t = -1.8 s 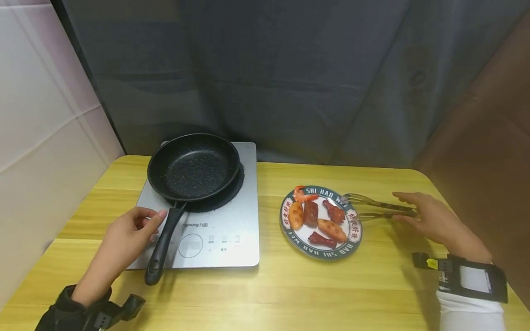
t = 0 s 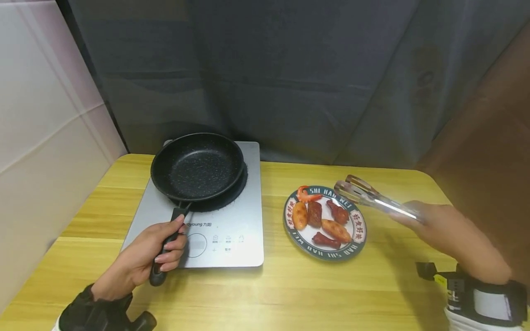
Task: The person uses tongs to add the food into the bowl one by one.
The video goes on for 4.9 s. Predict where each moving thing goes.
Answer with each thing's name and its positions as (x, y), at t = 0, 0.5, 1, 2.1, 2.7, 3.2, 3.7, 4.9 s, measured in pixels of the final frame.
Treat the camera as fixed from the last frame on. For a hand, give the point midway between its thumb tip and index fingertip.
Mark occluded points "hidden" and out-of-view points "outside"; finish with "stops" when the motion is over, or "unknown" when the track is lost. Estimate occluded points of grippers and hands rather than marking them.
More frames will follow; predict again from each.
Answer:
metal tongs: (379, 201) (369, 210) (368, 217) (350, 204) (338, 197) (313, 176) (277, 163) (241, 150)
red-orange chicken drumstick: (337, 211) (337, 211) (337, 211) (323, 199) (308, 189) (281, 175) (246, 164) (218, 152)
right hand: (401, 214) (389, 222) (389, 227) (376, 216) (363, 207) (340, 193) (301, 172) (261, 157)

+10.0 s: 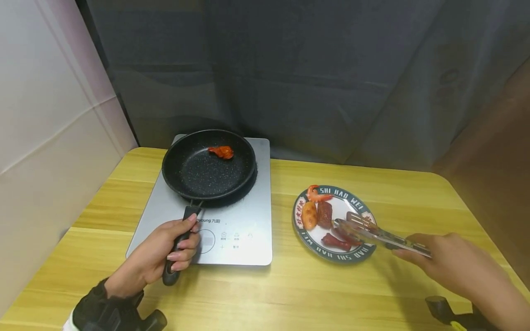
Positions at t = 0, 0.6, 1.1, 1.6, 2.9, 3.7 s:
metal tongs: (383, 238) (386, 238) (384, 235) (386, 232) (337, 187) (263, 166)
golden chicken wing: (346, 233) (347, 233) (345, 231) (345, 229) (297, 190) (225, 176)
right hand: (407, 247) (408, 250) (410, 248) (412, 245) (364, 198) (291, 174)

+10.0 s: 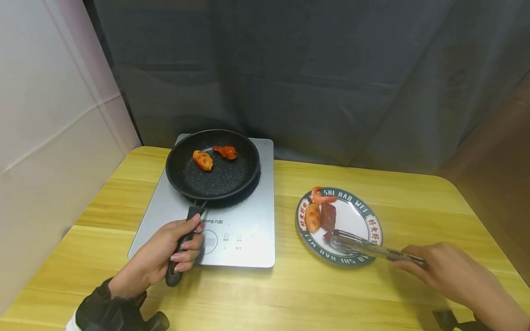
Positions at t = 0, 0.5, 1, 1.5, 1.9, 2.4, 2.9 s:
metal tongs: (379, 250) (378, 248) (377, 244) (372, 229) (363, 214) (331, 193) (299, 179)
dark red chicken drumstick: (337, 243) (336, 240) (336, 235) (330, 217) (319, 206) (290, 189) (260, 177)
right hand: (406, 267) (406, 265) (410, 262) (407, 248) (389, 230) (364, 210) (328, 194)

